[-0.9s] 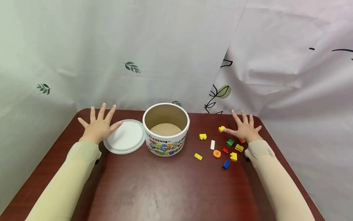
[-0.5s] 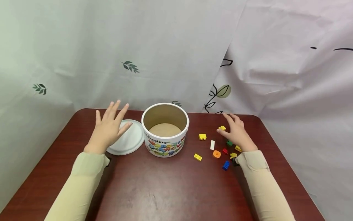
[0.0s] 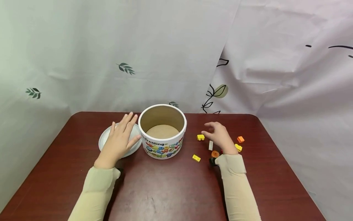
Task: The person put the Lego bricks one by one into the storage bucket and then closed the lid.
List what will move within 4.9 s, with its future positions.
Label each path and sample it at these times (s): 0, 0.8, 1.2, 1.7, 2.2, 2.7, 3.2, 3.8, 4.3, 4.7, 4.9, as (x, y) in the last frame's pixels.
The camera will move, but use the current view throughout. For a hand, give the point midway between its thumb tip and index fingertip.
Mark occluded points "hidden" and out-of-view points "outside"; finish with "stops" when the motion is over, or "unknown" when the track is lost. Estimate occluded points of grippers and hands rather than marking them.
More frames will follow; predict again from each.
yellow Lego brick: (201, 137) (200, 137) (201, 137) (200, 136) (200, 132) (198, 123) (196, 118) (184, 116) (169, 116) (164, 127) (164, 127)
right hand: (202, 129) (198, 137) (198, 137) (198, 138) (197, 133) (197, 124) (194, 119) (183, 117) (168, 117) stops

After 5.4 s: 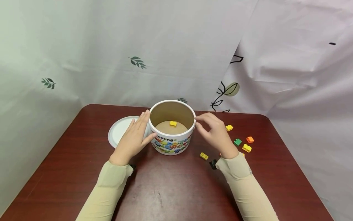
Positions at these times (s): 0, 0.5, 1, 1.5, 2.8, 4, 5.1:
narrow yellow Lego brick: (204, 156) (204, 156) (203, 155) (203, 156) (204, 135) (183, 114) hidden
right hand: (193, 122) (202, 142) (202, 157) (202, 160) (202, 137) (182, 115) (172, 112)

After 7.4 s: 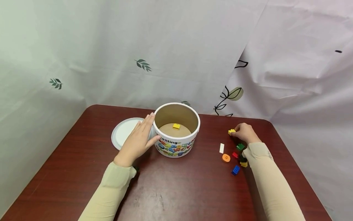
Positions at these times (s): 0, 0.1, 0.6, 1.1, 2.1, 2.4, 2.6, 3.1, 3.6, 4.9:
yellow Lego brick: (232, 132) (232, 132) (232, 129) (223, 124) (207, 115) (199, 114) (192, 113) (184, 123) (189, 133) (189, 133)
right hand: (232, 134) (232, 134) (232, 131) (223, 126) (206, 117) (198, 116) (191, 114) (188, 112) (197, 116) (219, 146)

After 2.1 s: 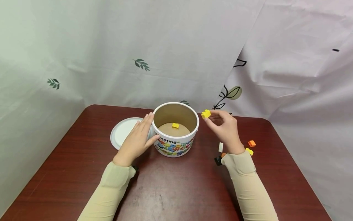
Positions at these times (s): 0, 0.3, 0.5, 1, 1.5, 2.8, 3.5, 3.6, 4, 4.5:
yellow Lego brick: (206, 114) (198, 113) (191, 112) (183, 123) (188, 132) stops
right hand: (205, 116) (197, 115) (190, 114) (187, 112) (196, 115) (218, 145) (220, 152) stops

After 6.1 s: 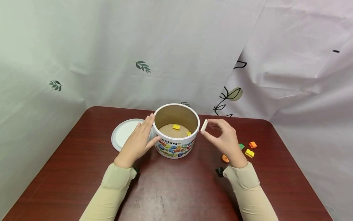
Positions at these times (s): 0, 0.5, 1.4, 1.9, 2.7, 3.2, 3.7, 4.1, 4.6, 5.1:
flat white Lego brick: (204, 125) (189, 119) hidden hidden hidden hidden hidden hidden hidden hidden
blue Lego brick: hidden hidden hidden (236, 171) (236, 171) (236, 172) (236, 171) (233, 166) (224, 153) (216, 138)
right hand: (202, 128) (188, 121) (196, 120) (209, 136) (228, 169) (233, 176) (235, 176) (231, 171) (223, 156) (215, 140)

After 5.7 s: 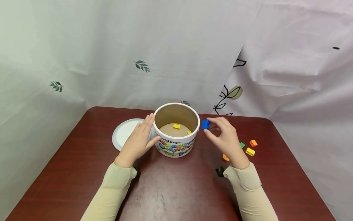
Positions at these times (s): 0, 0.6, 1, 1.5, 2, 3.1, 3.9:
blue Lego brick: (206, 125) (194, 120) (169, 132) stops
round orange Lego piece: (226, 157) (226, 157) (226, 157) (226, 157) (226, 157) (225, 156) (221, 151)
right hand: (204, 126) (192, 120) (190, 118) (199, 122) (219, 139) (226, 158) (219, 152)

